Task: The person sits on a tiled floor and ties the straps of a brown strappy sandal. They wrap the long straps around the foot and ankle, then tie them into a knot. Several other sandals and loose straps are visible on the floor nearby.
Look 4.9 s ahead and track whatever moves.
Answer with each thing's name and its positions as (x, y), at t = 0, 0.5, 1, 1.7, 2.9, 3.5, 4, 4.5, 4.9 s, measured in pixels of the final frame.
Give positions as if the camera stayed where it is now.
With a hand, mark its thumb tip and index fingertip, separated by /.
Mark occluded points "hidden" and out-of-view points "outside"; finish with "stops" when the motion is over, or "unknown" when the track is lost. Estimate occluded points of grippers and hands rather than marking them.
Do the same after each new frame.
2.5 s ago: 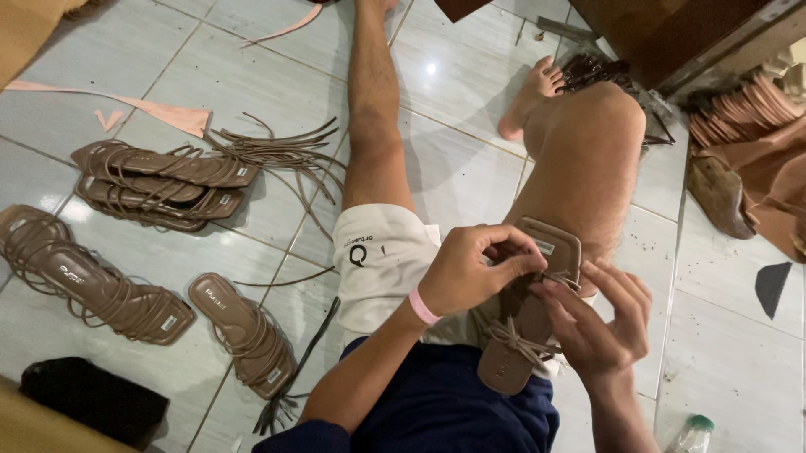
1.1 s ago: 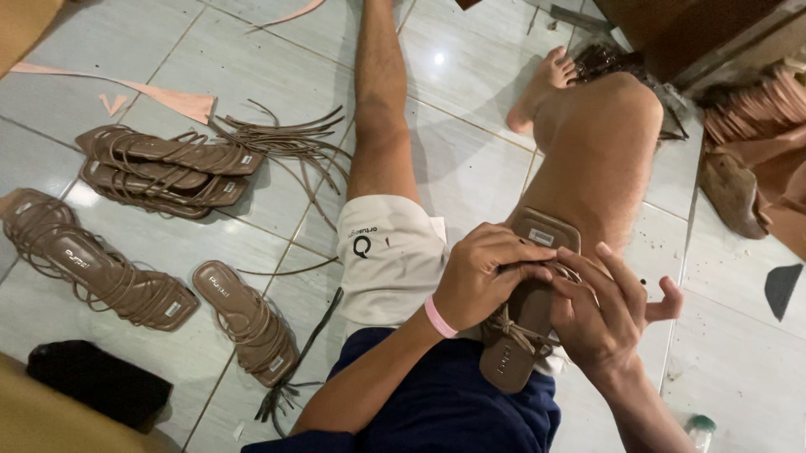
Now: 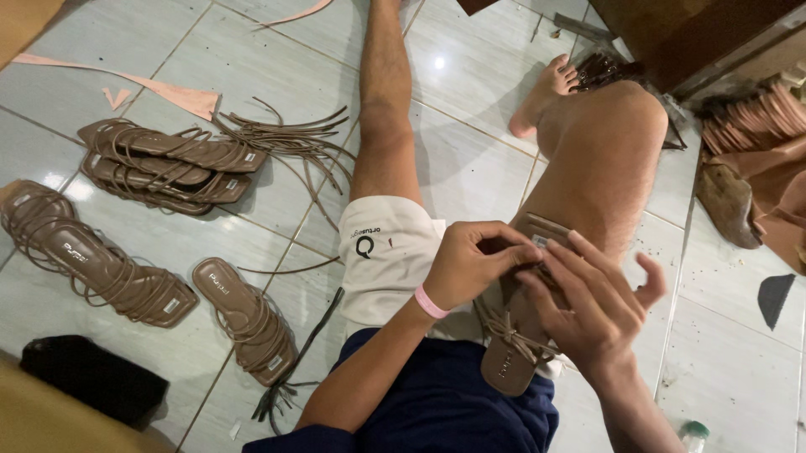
brown sandal with two tied bows: (529, 306) (527, 300) (534, 297) (527, 307) (519, 319) (372, 262) (271, 267) (289, 274) (289, 274)
brown strappy sandal: (246, 321) (246, 321) (246, 321) (246, 321) (246, 321) (246, 321) (246, 321) (218, 371) (241, 360)
left hand: (535, 253)/(535, 249) (531, 238)/(523, 247) (532, 278)/(536, 233) (556, 282)/(545, 270) (516, 288)/(520, 241) (332, 217)/(328, 192) (230, 234)/(215, 210) (182, 334)/(195, 288) (195, 350)/(213, 311)
right hand: (529, 271)/(545, 262) (527, 258)/(537, 261) (588, 259)/(583, 244) (572, 256)/(571, 254) (578, 313)/(580, 305) (493, 224)/(495, 216) (366, 174)/(363, 164) (392, 220)/(391, 202) (362, 234)/(360, 222)

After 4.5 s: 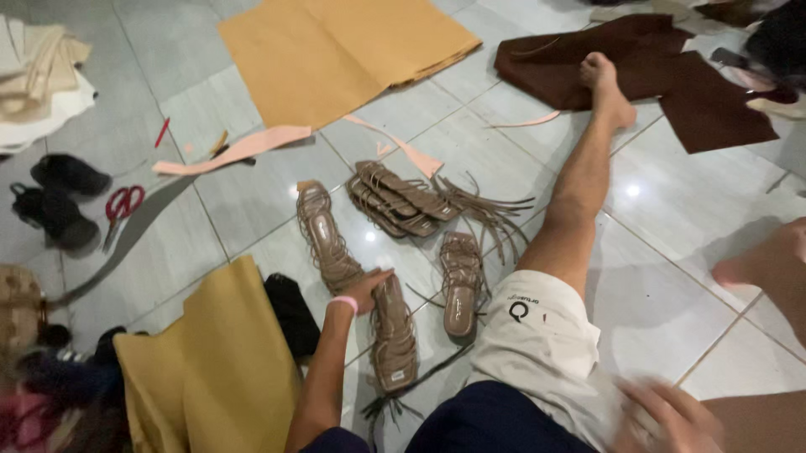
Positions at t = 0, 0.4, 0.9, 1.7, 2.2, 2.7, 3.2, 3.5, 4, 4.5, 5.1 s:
brown strappy sandal: (393, 335) (414, 334) (409, 329) hidden hidden (505, 222) (720, 413) (629, 377) stops
thin brown strap: hidden hidden hidden hidden (547, 314) (743, 358) outside (700, 431) (616, 376) (614, 356) (657, 360)
left hand: (373, 299)/(393, 270) (379, 314)/(400, 292) (378, 350)/(373, 323) (497, 342)/(501, 345) (714, 366)/(758, 406) (687, 326)/(723, 363) (734, 361)/(730, 377) (608, 429)/(573, 386) (600, 392)/(592, 382) (620, 388)/(618, 385) (604, 376)/(607, 352)
right hand: (576, 279)/(581, 263) (540, 280)/(542, 269) (510, 181)/(515, 172) (574, 250)/(578, 241) (570, 330)/(569, 324) (705, 407)/(696, 403) (749, 374)/(734, 360) (714, 358)/(697, 362) (616, 431)/(610, 422) (627, 407)/(623, 400) (646, 369)/(641, 366)

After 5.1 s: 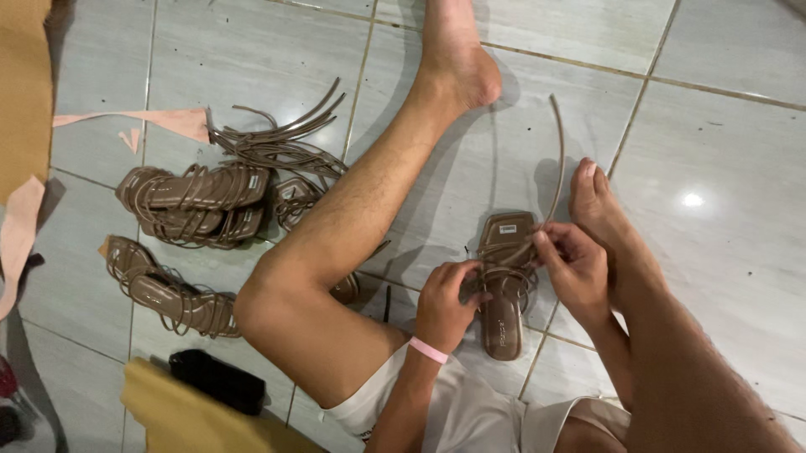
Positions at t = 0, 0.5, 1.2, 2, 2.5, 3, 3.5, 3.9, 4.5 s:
brown strappy sandal: (505, 284) (504, 286) (507, 299) (517, 273) (521, 265) (522, 254) (501, 256) (495, 249) (488, 240)
thin brown strap: (544, 224) (560, 222) (506, 210) (511, 235) (506, 222) (516, 216) (517, 252) (521, 252) (528, 258)
left hand: (489, 292)/(480, 264) (500, 280)/(486, 257) (505, 270)/(515, 260) (497, 283)/(505, 261) (511, 285)/(525, 278) (524, 273)/(522, 263) (516, 262)/(513, 254) (504, 249)/(502, 243) (503, 256)/(500, 249)
right hand: (538, 240)/(536, 232) (548, 226)/(549, 216) (508, 227)/(510, 212) (517, 256)/(518, 242) (514, 242)/(508, 232) (522, 237)/(519, 233) (561, 239)/(530, 249) (533, 275)/(531, 259) (543, 290)/(535, 274)

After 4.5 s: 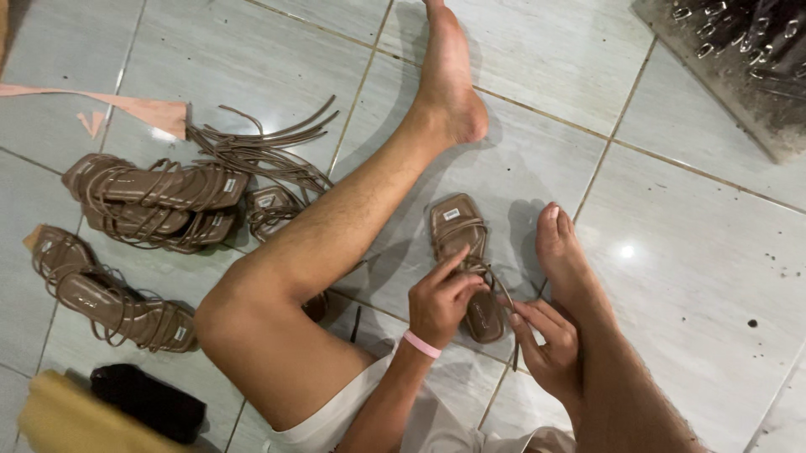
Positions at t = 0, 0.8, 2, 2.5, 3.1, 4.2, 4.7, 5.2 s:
brown strappy sandal: (467, 268) (464, 265) (486, 273) (475, 254) (494, 262) stops
thin brown strap: (500, 287) (491, 290) (493, 287) (513, 273) (513, 278) (527, 271) (516, 288) (509, 286)
left hand: (478, 284)/(477, 277) (472, 270)/(462, 270) (487, 264)/(488, 260) (480, 252)/(478, 249) (502, 262)/(502, 259) (498, 261)/(494, 257) (504, 266)/(496, 265) (496, 258)/(483, 263)
right hand: (512, 317)/(505, 303) (510, 321)/(502, 310) (500, 319)/(494, 302) (533, 303)/(518, 293) (510, 308)/(500, 298) (548, 300)/(528, 292) (516, 254)/(504, 224) (519, 255)/(504, 224)

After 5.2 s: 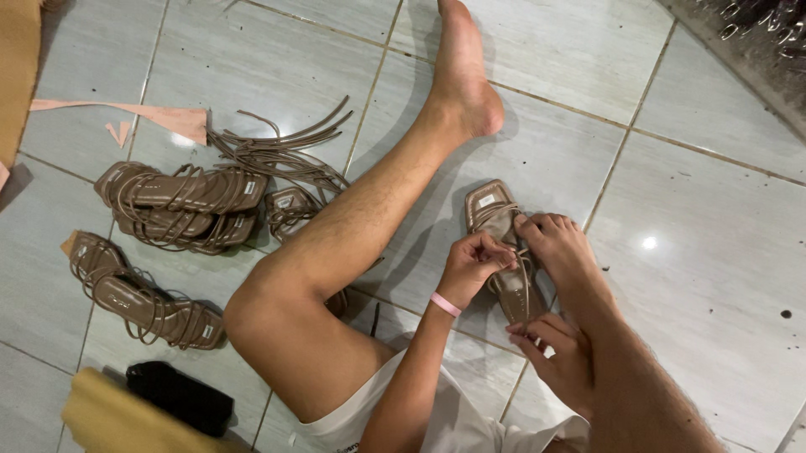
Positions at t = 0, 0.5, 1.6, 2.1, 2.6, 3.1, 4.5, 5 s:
brown strappy sandal: (505, 254) (509, 257) (506, 256) (505, 256) (506, 257) (499, 258) (480, 288) (486, 282)
thin brown strap: (525, 282) (515, 275) (512, 273) (507, 264) (500, 260) (499, 260) (481, 280) (487, 279)
left hand: (512, 254)/(498, 259) (510, 255)/(493, 263) (510, 262)/(494, 266) (507, 258)/(503, 258) (502, 257)/(502, 254) (489, 255)/(489, 252) (474, 275)/(476, 273) (479, 269)/(478, 272)
right hand: (535, 251)/(520, 220) (530, 247)/(521, 221) (532, 242)/(521, 221) (522, 253)/(521, 221) (513, 266)/(517, 254) (526, 252)/(525, 220) (508, 288)/(504, 278) (532, 234)/(532, 220)

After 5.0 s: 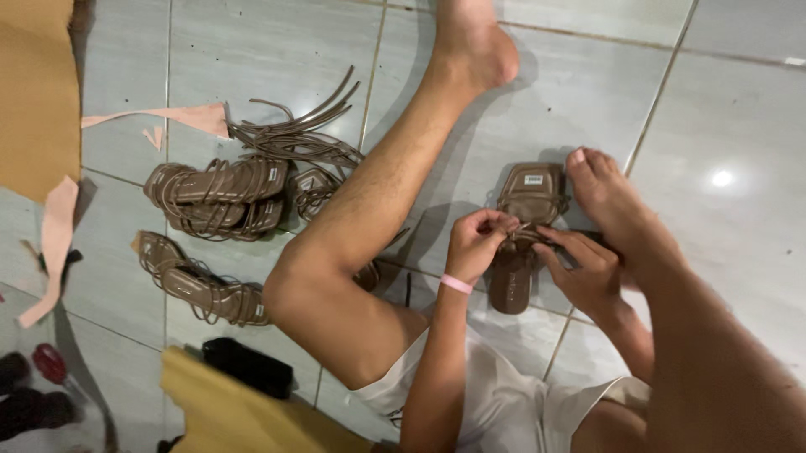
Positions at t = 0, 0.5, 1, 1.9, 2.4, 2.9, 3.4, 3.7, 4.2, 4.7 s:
brown strappy sandal: (521, 237) (523, 233) (529, 228) (524, 247) (536, 242) (535, 233) (531, 238) (537, 238) (539, 237) (531, 235)
thin brown strap: (523, 233) (522, 231) (529, 238) (523, 250) (534, 237) (529, 235) (527, 240) (534, 236) (535, 238) (525, 236)
left hand: (513, 223)/(513, 226) (517, 220)/(517, 223) (520, 228)/(520, 227) (511, 232)/(512, 231) (530, 231)/(531, 232) (518, 225)/(518, 228) (514, 224)/(516, 225) (538, 245)/(526, 227) (539, 244)/(520, 226) (529, 239)/(510, 227)
right hand: (575, 177)/(574, 159) (591, 150)/(587, 151) (563, 251)/(561, 254) (554, 286)/(547, 284) (541, 248)/(556, 250) (536, 252)/(547, 259) (546, 260)/(550, 278) (548, 247)/(549, 266) (587, 181)/(578, 149) (558, 248)/(555, 232)

